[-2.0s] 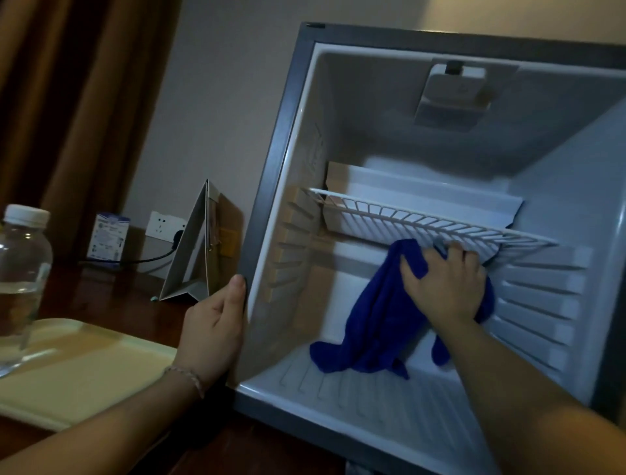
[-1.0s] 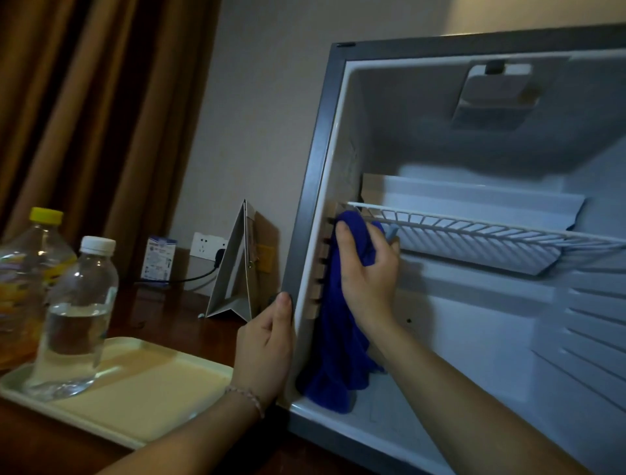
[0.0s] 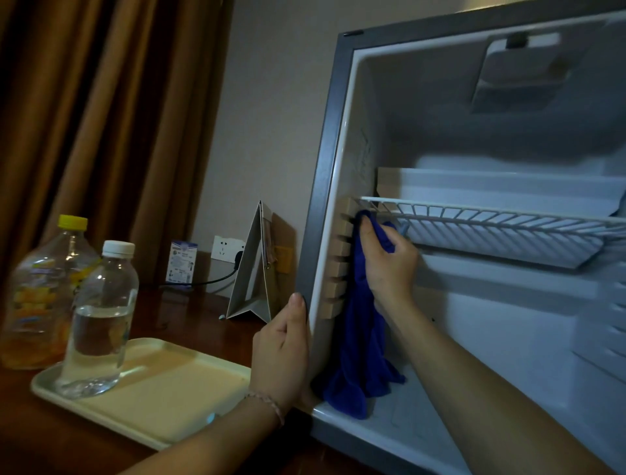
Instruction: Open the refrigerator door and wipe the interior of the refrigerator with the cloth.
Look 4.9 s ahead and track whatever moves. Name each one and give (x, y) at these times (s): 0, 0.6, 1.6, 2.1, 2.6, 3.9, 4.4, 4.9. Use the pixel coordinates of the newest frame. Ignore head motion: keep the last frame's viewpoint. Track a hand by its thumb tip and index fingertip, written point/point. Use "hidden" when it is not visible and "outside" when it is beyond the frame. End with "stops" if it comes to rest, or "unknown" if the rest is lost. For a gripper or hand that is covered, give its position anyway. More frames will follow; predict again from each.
blue cloth: (362, 318) (357, 320) (360, 325) (350, 324) (361, 325) (362, 334) (358, 329) (356, 324)
right hand: (365, 219)/(359, 242) (348, 219)/(352, 232) (370, 228)/(369, 236) (349, 220)/(347, 243) (373, 210)/(365, 221) (380, 232)/(375, 240) (359, 237)/(355, 242) (344, 234)/(352, 256)

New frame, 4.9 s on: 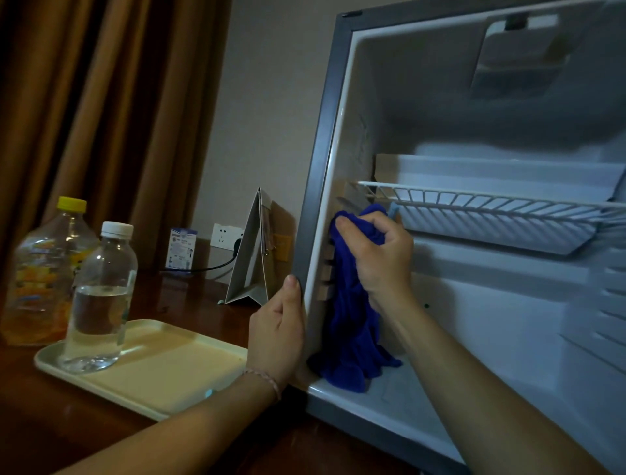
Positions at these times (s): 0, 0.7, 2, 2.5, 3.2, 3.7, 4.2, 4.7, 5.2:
blue cloth: (350, 306) (359, 315) (354, 320) (350, 321) (345, 328) (349, 329) (333, 333) (345, 334) (338, 335)
right hand: (340, 218)/(348, 239) (364, 231)/(367, 250) (357, 245)/(364, 268) (359, 246)/(360, 266) (351, 263)/(361, 280) (359, 265)/(359, 282) (332, 278)/(342, 305) (353, 280)/(355, 292) (350, 278)/(354, 298)

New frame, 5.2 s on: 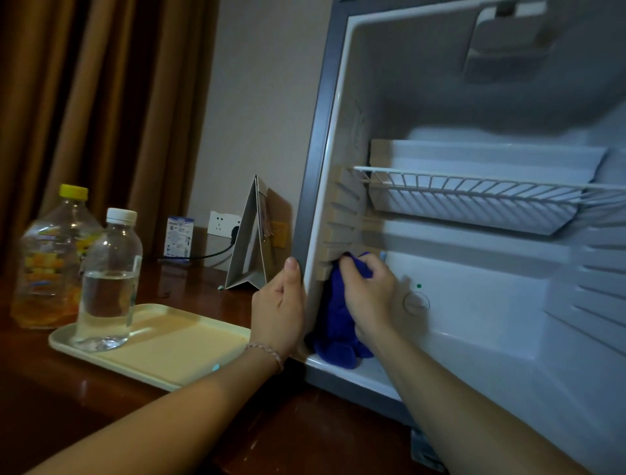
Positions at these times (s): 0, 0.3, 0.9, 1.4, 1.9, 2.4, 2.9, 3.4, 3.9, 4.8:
blue cloth: (335, 313) (336, 290) (330, 297) (346, 218) (342, 225) (352, 191) (354, 206) (352, 204) (360, 200) (356, 201)
left hand: (291, 260)/(297, 302) (291, 259)/(301, 300) (301, 200)/(318, 228) (316, 106)/(337, 134) (325, 75)/(340, 119) (322, 74)/(338, 121) (322, 77)/(334, 123) stops
right hand: (347, 261)/(350, 279) (342, 204)/(345, 216) (329, 197)/(352, 182) (339, 80)/(352, 79) (357, 79)/(363, 93) (360, 43)/(361, 64) (370, 94)/(369, 103) (355, 71)/(360, 90) (369, 86)/(371, 99) (368, 75)/(369, 84)

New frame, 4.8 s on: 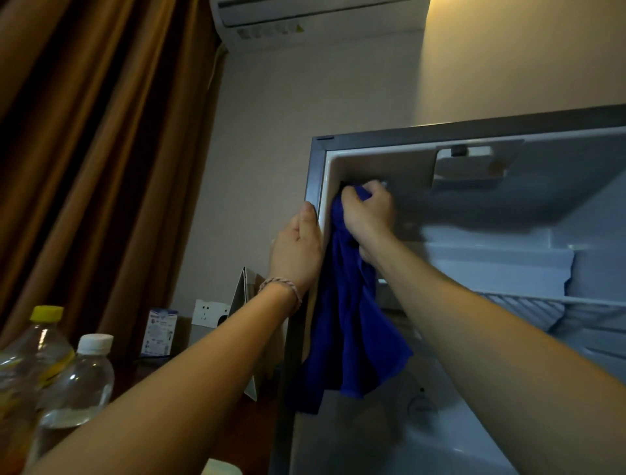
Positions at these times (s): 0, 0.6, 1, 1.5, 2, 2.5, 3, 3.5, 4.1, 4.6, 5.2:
blue cloth: (347, 306) (350, 320) (351, 326) (349, 327) (346, 303) (382, 308) (376, 312) (394, 299) (432, 310) (403, 307) (504, 321)
left hand: (306, 201)/(320, 236) (306, 200)/(320, 239) (305, 201)/(319, 240) (310, 203)/(322, 234) (316, 177)/(331, 189) (314, 177)/(322, 200) (312, 191)/(317, 212) (312, 194)/(317, 222) (311, 197)/(318, 212) (310, 200)/(315, 221) (310, 191)/(316, 217)
right hand: (349, 190)/(350, 198) (354, 223)/(353, 231) (344, 228)/(351, 237) (345, 238)/(354, 247) (340, 252)/(350, 246) (372, 258)/(372, 255) (351, 264)/(360, 279) (413, 247)/(425, 271) (372, 261)/(373, 267) (377, 268)/(384, 271) (510, 273)/(527, 280)

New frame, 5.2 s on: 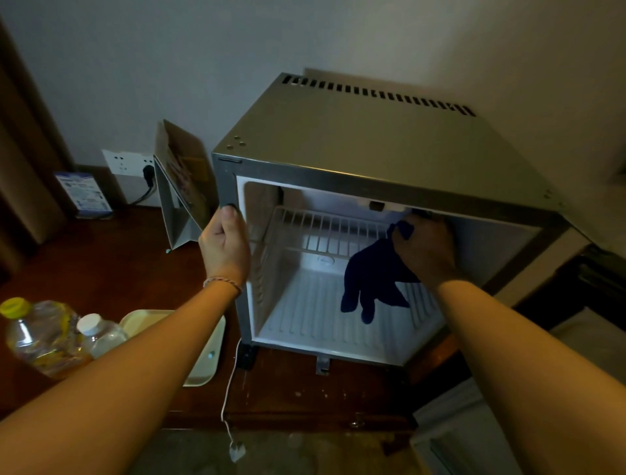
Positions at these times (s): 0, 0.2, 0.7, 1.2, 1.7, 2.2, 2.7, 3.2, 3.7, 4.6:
blue cloth: (376, 269) (366, 275) (343, 285) (344, 275) (339, 291) (335, 292) (329, 292) (328, 284) (312, 245) (314, 225)
left hand: (226, 207)/(239, 235) (225, 207)/(238, 235) (226, 209)/(238, 236) (227, 207)/(238, 236) (228, 216)/(246, 244) (231, 228)/(247, 246) (230, 232)/(244, 253) stops
right hand: (396, 230)/(404, 235) (388, 227)/(394, 228) (295, 233)/(302, 234) (351, 230)/(355, 235) (321, 268)/(339, 214) (326, 288)/(336, 238) (325, 272)/(340, 238) (328, 246)/(336, 237) (293, 205)/(296, 187) (294, 208)/(310, 162)

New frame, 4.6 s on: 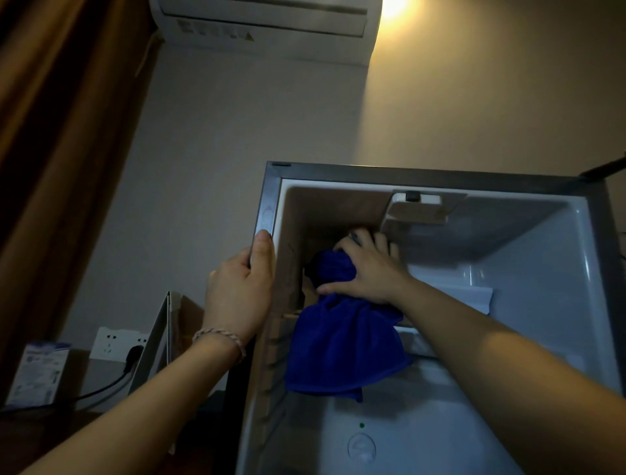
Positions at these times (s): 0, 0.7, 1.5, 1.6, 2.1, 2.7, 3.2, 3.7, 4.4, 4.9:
blue cloth: (342, 328) (341, 333) (416, 338) (409, 339) (382, 330) (410, 332) (433, 342) (400, 340) (431, 336) (416, 344)
left hand: (264, 231)/(266, 282) (266, 230)/(266, 282) (265, 230)/(267, 284) (264, 231)/(265, 284) (266, 231)/(266, 286) (266, 229)/(264, 287) (263, 229)/(263, 287) (265, 230)/(266, 285) (261, 229)/(256, 290) (264, 229)/(262, 288)
right hand: (320, 290)/(334, 250) (313, 268)/(325, 263) (380, 278)/(389, 270) (348, 278)/(357, 266) (308, 273)/(326, 271) (400, 282)/(408, 274) (399, 281)/(408, 273) (316, 279)/(329, 270) (420, 283)/(432, 274) (342, 277)/(364, 277)

